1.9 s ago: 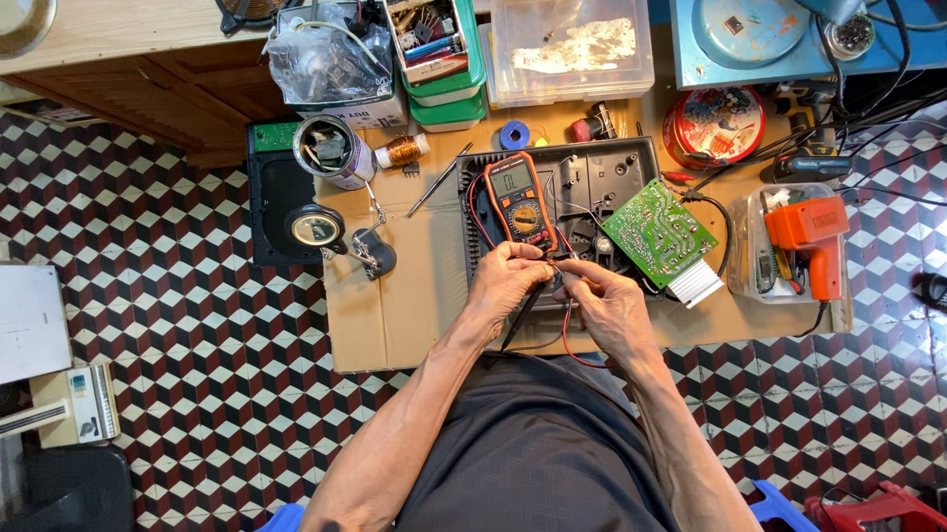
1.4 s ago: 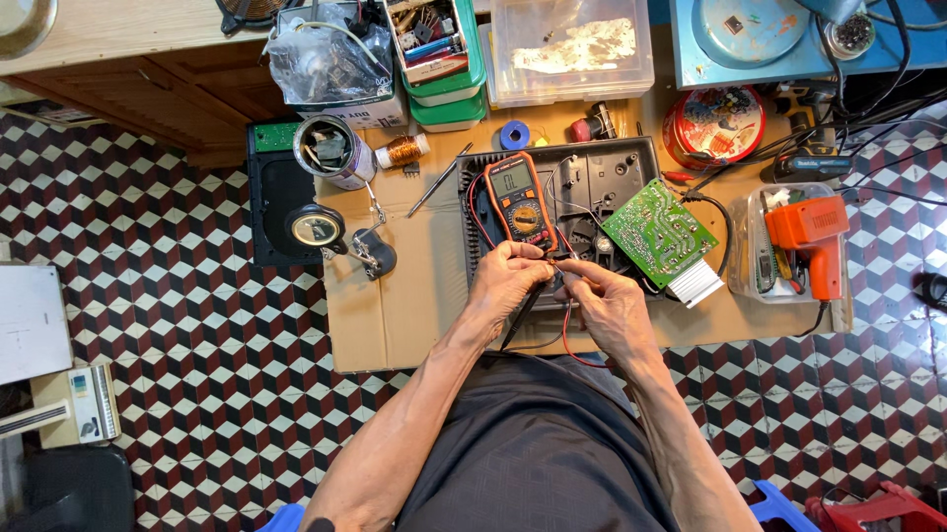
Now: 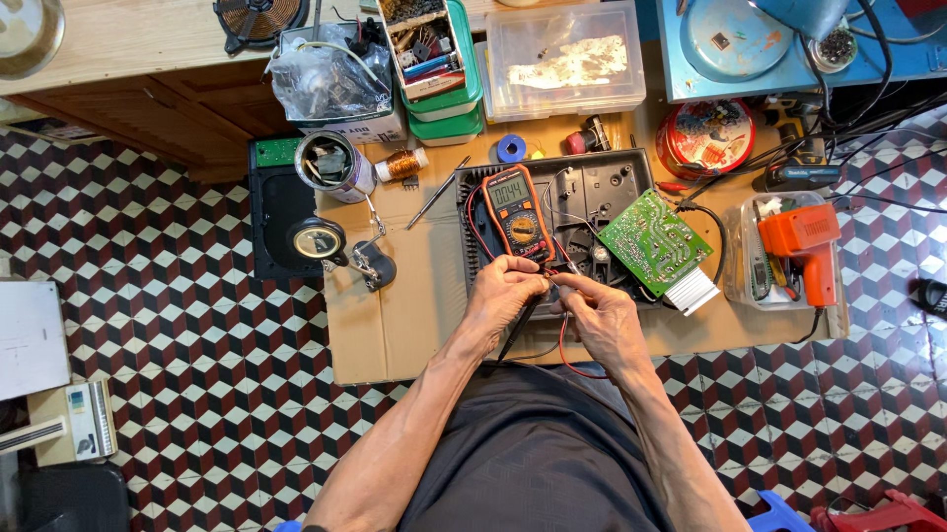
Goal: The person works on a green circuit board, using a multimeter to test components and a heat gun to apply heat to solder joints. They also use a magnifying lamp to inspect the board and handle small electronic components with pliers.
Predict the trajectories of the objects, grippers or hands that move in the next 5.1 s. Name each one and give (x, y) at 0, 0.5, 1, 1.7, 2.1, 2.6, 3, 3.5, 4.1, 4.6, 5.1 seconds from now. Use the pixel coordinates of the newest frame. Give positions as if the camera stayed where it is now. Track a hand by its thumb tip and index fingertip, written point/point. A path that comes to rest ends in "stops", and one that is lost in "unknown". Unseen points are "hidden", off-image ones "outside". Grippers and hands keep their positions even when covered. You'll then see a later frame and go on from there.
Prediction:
black multimeter probe: (518, 327) (517, 328) (515, 328) (514, 327) (529, 323) (580, 290) (594, 276) (592, 265) stops
tiny electronic component: (547, 276) (547, 276) (546, 278) (547, 277) (565, 273) (616, 242) (622, 222) stops
left hand: (544, 284)/(534, 268) (545, 284)/(535, 269) (543, 285)/(533, 270) (544, 283)/(535, 267) (561, 279)/(552, 261) (604, 245)/(602, 237) (611, 229)/(606, 222) (609, 217)/(599, 213) (615, 220)/(603, 214) stops
right hand: (565, 291)/(553, 278) (566, 292)/(554, 279) (564, 292)/(552, 280) (564, 293)/(553, 277) (582, 292)/(572, 273) (636, 253)/(624, 239) (644, 231)/(631, 218) (646, 226)/(630, 215) stops

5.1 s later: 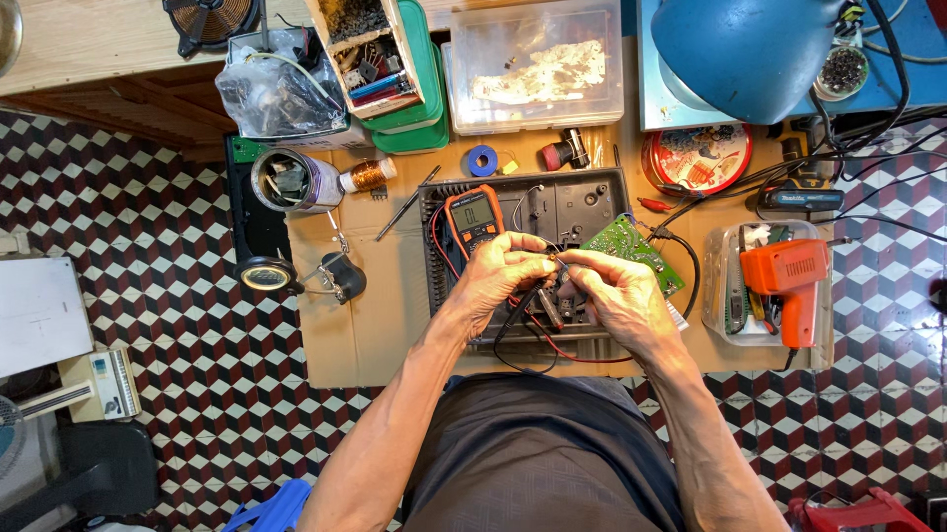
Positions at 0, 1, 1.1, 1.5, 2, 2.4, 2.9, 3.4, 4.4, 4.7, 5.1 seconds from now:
helping-hands magnifier stand: (266, 275) (266, 275) (266, 275) (266, 275) (266, 275) (266, 275) (257, 296) (200, 304) (656, 183) (655, 172) (651, 175)
black multimeter probe: (518, 309) (546, 259) (547, 255) (554, 265) (510, 307) (461, 347) (425, 410) (472, 401) (615, 259) stops
tiny electronic component: (556, 260) (571, 207) (570, 207) (576, 214) (523, 258) (464, 297) hidden hidden (636, 187) stops
left hand: (546, 263)/(542, 247) (564, 206)/(556, 194) (562, 207)/(555, 195) (569, 208)/(561, 197) (514, 261)/(505, 248) (452, 303)/(445, 291) (402, 382)/(407, 374) (463, 363)/(464, 353) (628, 182)/(629, 164) (628, 173)/(625, 158) (629, 172)/(624, 161)
right hand: (575, 270)/(559, 258) (731, 228)/(712, 234) (793, 215)/(807, 202) outside (681, 210)/(675, 209) (539, 237)/(546, 201) (304, 331)/(309, 307) (352, 325)/(339, 302) (652, 263)/(666, 213) (650, 256)/(661, 209) (646, 258)/(657, 214)

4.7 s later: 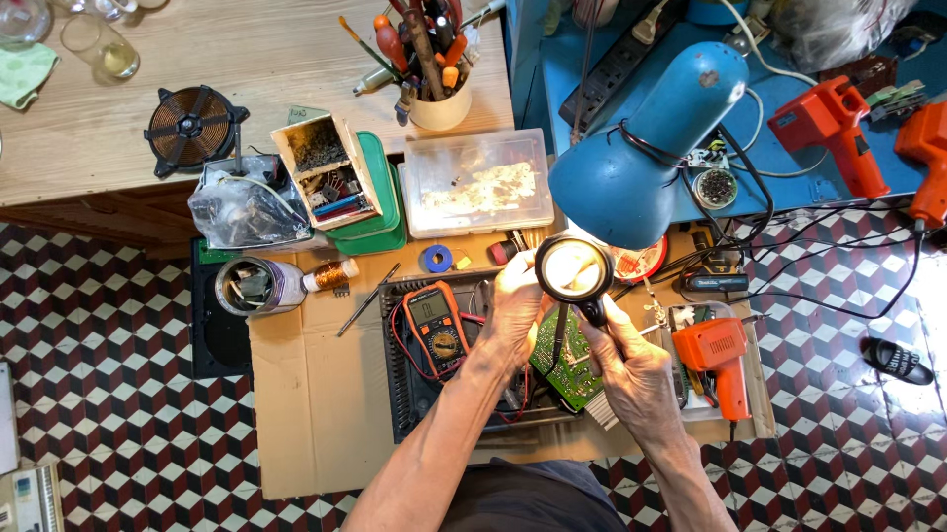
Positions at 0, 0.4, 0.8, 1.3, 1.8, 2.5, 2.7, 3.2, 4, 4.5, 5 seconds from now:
helping-hands magnifier stand: (573, 269) (569, 271) (568, 274) (561, 274) (330, 319) (250, 433) (247, 420) (259, 423) stops
red screwdriver with clear handle: (498, 392) (498, 392) (498, 392) (498, 392) (498, 392) (498, 392) (498, 392) (489, 373) (576, 345) (583, 289) (569, 286)
black multimeter probe: (559, 332) (556, 338) (556, 339) (550, 339) (429, 421) (417, 522) (432, 526) (437, 447) hidden hidden hidden
tiny electronic component: (571, 272) (571, 274) (570, 276) (565, 275) hidden hidden hidden hidden (495, 282) (521, 251) (515, 249)
left hand: (559, 265)/(557, 251) (560, 264)/(556, 253) (562, 269)/(557, 256) (556, 268)/(551, 254) (409, 379)/(408, 374) (404, 474)/(403, 466) (417, 470)/(420, 456) (434, 402)/(442, 385) (492, 293)/(492, 282) (506, 257)/(513, 244) (501, 258)/(510, 243)
right hand: (585, 334)/(589, 293) (583, 337)/(587, 298) (583, 340)/(587, 304) (578, 339)/(577, 314) (414, 365)/(422, 346) (314, 416)/(309, 404) (324, 412)/(311, 390) (496, 389)/(500, 386) (588, 376)/(587, 358) (610, 310)/(607, 291) (592, 297)/(585, 283)

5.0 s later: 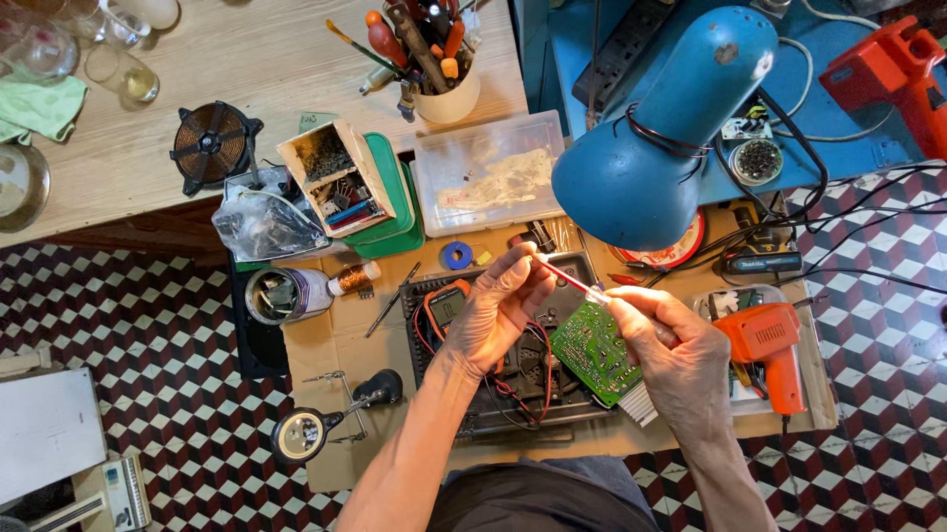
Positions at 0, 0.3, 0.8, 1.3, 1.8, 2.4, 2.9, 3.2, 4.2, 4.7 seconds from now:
red screwdriver with clear handle: (595, 296) (591, 297) (592, 299) (588, 307) (587, 307) (586, 309) (587, 313) (587, 306) (573, 301) (573, 301)
tiny electronic component: (534, 257) (531, 264) (532, 265) (528, 272) stops
left hand: (519, 268)/(529, 251) (519, 269)/(530, 252) (519, 269)/(532, 255) (512, 273)/(523, 266) (510, 282)/(519, 276) (510, 281)/(520, 274) (509, 282)/(522, 276) stops
right hand: (620, 312)/(613, 294) (613, 313)/(608, 295) (615, 313)/(608, 302) (614, 321)/(602, 313) (608, 329)/(607, 309) (604, 333)/(599, 308) (611, 321)/(603, 316) (607, 324)/(606, 301) (604, 336)/(584, 300) (609, 344)/(584, 304)

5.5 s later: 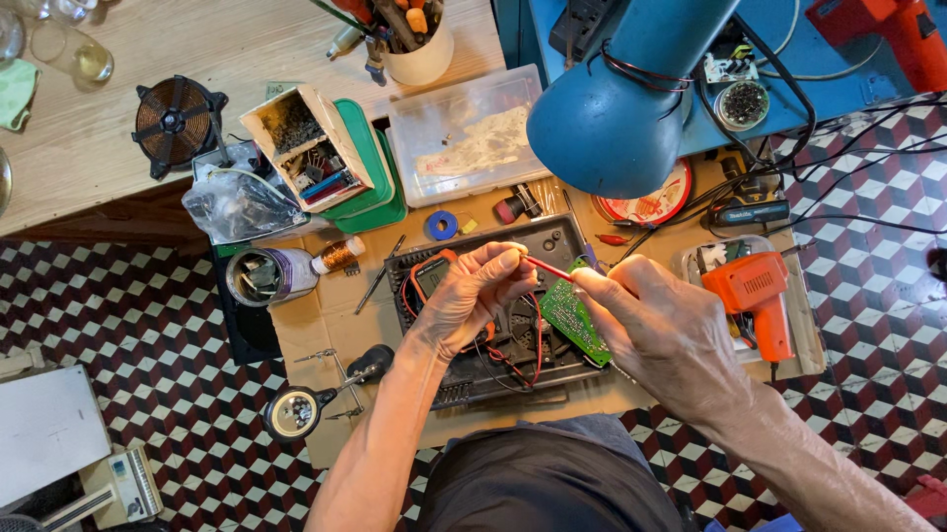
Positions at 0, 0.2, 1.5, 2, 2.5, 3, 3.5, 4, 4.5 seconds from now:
red screwdriver with clear handle: (568, 276) (586, 290) (568, 275) (573, 274) (561, 274) (562, 286) (563, 296) stops
tiny electronic component: (522, 256) (524, 263) (531, 262) (538, 261) (532, 262) (531, 269) (529, 276) stops
left hand: (507, 257)/(519, 254) (508, 264)/(517, 259) (515, 264)/(525, 262) (522, 263)/(534, 261) (517, 264)/(527, 262) (513, 273)/(525, 266) (511, 278)/(520, 271) (510, 274)/(519, 269) (514, 284)/(524, 276)
right hand: (586, 308)/(579, 272) (581, 305)/(585, 273) (598, 302)/(590, 284) (586, 295)/(595, 262) (575, 285)/(593, 277) (573, 295)/(591, 299) (569, 309)/(589, 308) (567, 307)/(590, 307) (572, 307)/(593, 317)

